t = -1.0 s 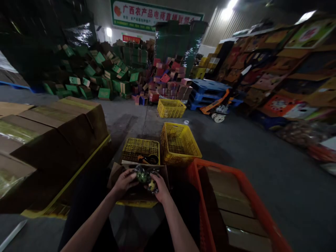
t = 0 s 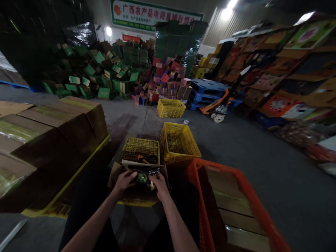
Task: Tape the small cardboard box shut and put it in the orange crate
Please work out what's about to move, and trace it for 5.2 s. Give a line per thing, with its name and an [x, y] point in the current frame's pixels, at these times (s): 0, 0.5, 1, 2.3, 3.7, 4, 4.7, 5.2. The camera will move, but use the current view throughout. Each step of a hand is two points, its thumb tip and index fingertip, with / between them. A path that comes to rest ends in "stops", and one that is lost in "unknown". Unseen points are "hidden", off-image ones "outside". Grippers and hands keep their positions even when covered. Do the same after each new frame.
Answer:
plastic-wrapped green fruit: [144, 179] [142, 177] [142, 175] [141, 171] [145, 176] [147, 175] [150, 173] [153, 174]
left hand: [137, 172]/[135, 173] [135, 169]/[135, 171] [136, 172]/[135, 170] [141, 177]/[144, 171] [140, 176]/[141, 172] [137, 172]/[139, 173] [135, 171]/[136, 170] [144, 180]/[147, 176]
right hand: [149, 175]/[150, 172] [149, 176]/[150, 171] [152, 174]/[151, 171] [144, 177]/[144, 171] [151, 171]/[149, 171] [154, 169]/[153, 171] [155, 169]/[154, 168] [158, 171]/[157, 168]

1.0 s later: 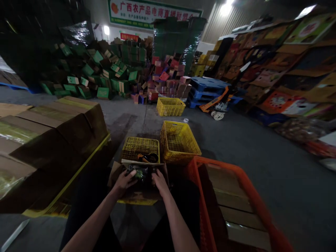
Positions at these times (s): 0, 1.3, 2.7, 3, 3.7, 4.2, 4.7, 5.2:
plastic-wrapped green fruit: [142, 174] [141, 170] [145, 174] [147, 174] [150, 172] [153, 173] [154, 174] hidden
left hand: [135, 171]/[134, 170] [140, 176]/[143, 170] [140, 175]/[141, 171] [136, 171]/[138, 172] [135, 171]/[136, 169] [144, 179]/[147, 175] [143, 181]/[146, 173] [139, 174]/[139, 169]
right hand: [152, 173]/[151, 169] [144, 175]/[144, 170] [151, 169]/[149, 170] [153, 168]/[152, 169] [155, 168]/[154, 167] [158, 169]/[156, 167] [156, 173]/[155, 169] unknown

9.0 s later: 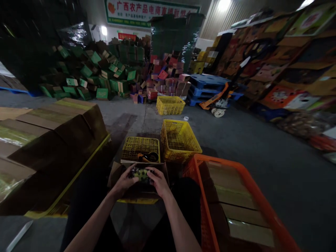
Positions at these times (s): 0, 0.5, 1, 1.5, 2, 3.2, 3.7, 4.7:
plastic-wrapped spotted green fruit: [141, 174] [141, 174] [142, 173] [142, 173] [143, 174] [149, 174] hidden hidden
plastic-wrapped spotted yellow-green fruit: hidden hidden hidden hidden hidden hidden [130, 175] [139, 173]
left hand: [137, 177]/[136, 164] [138, 178]/[139, 170] [138, 177]/[137, 165] [136, 175]/[136, 169] [138, 179]/[139, 168] [138, 175]/[138, 172] [134, 176]/[134, 174] [135, 171]/[136, 168]
right hand: [148, 172]/[146, 169] [148, 173]/[147, 165] [146, 175]/[146, 166] [146, 179]/[147, 163] [147, 175]/[146, 170] [146, 175]/[151, 170] [144, 179]/[145, 172] [147, 171]/[147, 164]

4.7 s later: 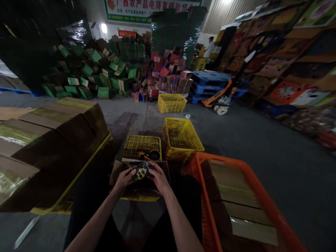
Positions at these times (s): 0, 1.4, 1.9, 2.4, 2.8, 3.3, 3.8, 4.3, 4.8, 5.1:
plastic-wrapped spotted yellow-green fruit: [141, 172] [141, 172] [140, 171] [142, 169] [142, 170] [140, 172] [140, 175] [137, 178] [130, 174] [127, 172]
left hand: [137, 170]/[138, 167] [135, 168]/[137, 170] [133, 167]/[135, 169] [136, 171]/[137, 170] [137, 172]/[136, 175] [138, 174]/[140, 171] [135, 168]/[138, 164] [133, 167]/[140, 170] [134, 176]/[133, 167] [133, 178]/[134, 170]
right hand: [149, 170]/[148, 163] [153, 166]/[151, 164] [152, 165]/[151, 162] [149, 168]/[148, 168] [147, 171]/[146, 166] [146, 173]/[143, 167] [148, 171]/[147, 170] [146, 173]/[144, 171] [151, 171]/[147, 169] [152, 176]/[147, 174]

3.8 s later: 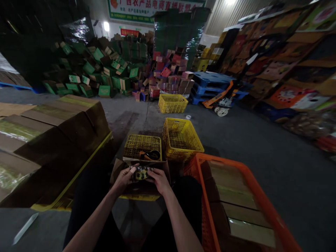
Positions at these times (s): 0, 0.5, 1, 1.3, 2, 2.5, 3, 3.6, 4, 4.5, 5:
plastic-wrapped spotted yellow-green fruit: [141, 174] [138, 177] [131, 172] [127, 170] hidden hidden hidden hidden hidden hidden hidden
left hand: [136, 167]/[139, 163] [134, 166]/[141, 170] [135, 175]/[134, 166] [134, 177]/[135, 169] unknown
right hand: [149, 171]/[148, 169] [147, 173]/[145, 170] [151, 170]/[148, 168] [152, 175]/[147, 173] [154, 178]/[151, 181] [150, 168]/[146, 166] [153, 166]/[153, 165] [154, 165]/[153, 164] [152, 167]/[151, 165] [148, 168]/[147, 168] [147, 169]/[145, 167]

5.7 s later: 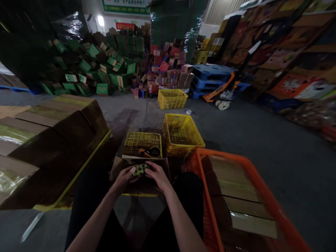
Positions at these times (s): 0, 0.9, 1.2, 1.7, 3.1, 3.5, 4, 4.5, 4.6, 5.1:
left hand: [136, 167]/[139, 166] [139, 171]/[137, 167] [138, 171]/[137, 168] [145, 177]/[146, 174] [140, 169]/[141, 169] [140, 169]/[141, 170] [139, 167]/[143, 170] [141, 172]/[144, 164] [142, 175]/[146, 166] [142, 173]/[144, 169]
right hand: [146, 169]/[146, 162] [151, 169]/[148, 169] [145, 179]/[146, 178] [153, 174]/[149, 176] [152, 164]/[152, 166] [147, 169]/[145, 168] [146, 171]/[145, 162] [149, 166]/[147, 162] [147, 167]/[147, 161] [148, 165]/[147, 167]

